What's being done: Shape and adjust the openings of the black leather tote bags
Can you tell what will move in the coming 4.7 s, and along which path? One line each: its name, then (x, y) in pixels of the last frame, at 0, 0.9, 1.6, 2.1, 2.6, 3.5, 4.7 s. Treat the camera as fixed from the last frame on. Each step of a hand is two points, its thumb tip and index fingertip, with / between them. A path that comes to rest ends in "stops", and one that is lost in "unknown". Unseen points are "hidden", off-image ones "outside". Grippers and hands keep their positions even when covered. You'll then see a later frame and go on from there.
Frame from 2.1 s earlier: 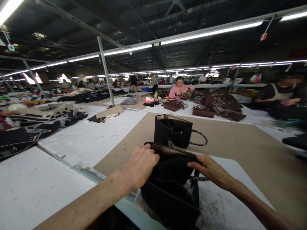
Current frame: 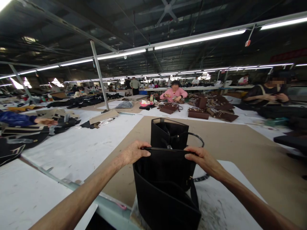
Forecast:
black leather tote bag: (166, 188) (166, 189) (165, 192) (165, 191) (166, 192) (166, 196) (149, 195)
right hand: (187, 155)/(184, 156) (186, 157)/(182, 155) (174, 154)/(175, 158) (153, 152)/(157, 155) (180, 153)/(185, 159) (150, 159)/(151, 156) (179, 158)/(184, 165)

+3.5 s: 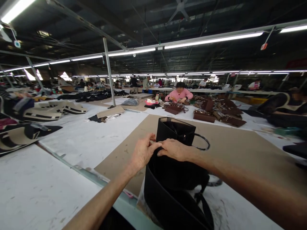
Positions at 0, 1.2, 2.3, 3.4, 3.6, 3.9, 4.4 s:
black leather tote bag: (175, 187) (160, 185) (158, 188) (156, 183) stops
left hand: (160, 143)/(156, 139) (122, 192)/(125, 194) (131, 178)/(134, 162) (133, 167)/(138, 171) (133, 167)/(137, 172) (134, 165)/(137, 170) (134, 162)/(135, 170)
right hand: (159, 153)/(160, 151) (188, 155)/(192, 162) (164, 163)/(169, 166) (159, 147)/(156, 146) (159, 146)/(157, 147) (158, 146)/(158, 147) (159, 146)/(162, 150)

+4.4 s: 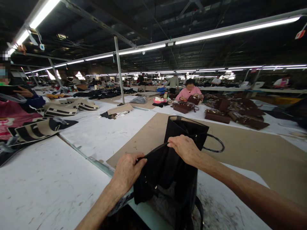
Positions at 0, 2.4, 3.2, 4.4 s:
black leather tote bag: (168, 181) (191, 188) (193, 190) (183, 189)
left hand: (145, 159)/(146, 166) (166, 151)/(174, 154) (170, 160)/(177, 165) (169, 159)/(175, 163)

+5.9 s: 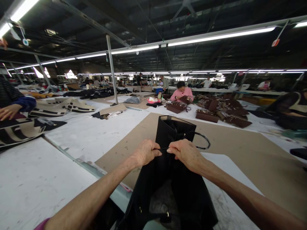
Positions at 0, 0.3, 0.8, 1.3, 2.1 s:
black leather tote bag: (168, 190) (169, 187) (171, 186) (169, 184) (175, 187)
left hand: (161, 154)/(157, 158) (163, 155)/(160, 158) (163, 151)/(156, 156) (162, 152)/(154, 158) (162, 144)/(158, 150)
right hand: (170, 150)/(174, 156) (167, 149)/(173, 155) (174, 145)/(171, 146) (176, 150)/(176, 150) (187, 161)/(189, 165)

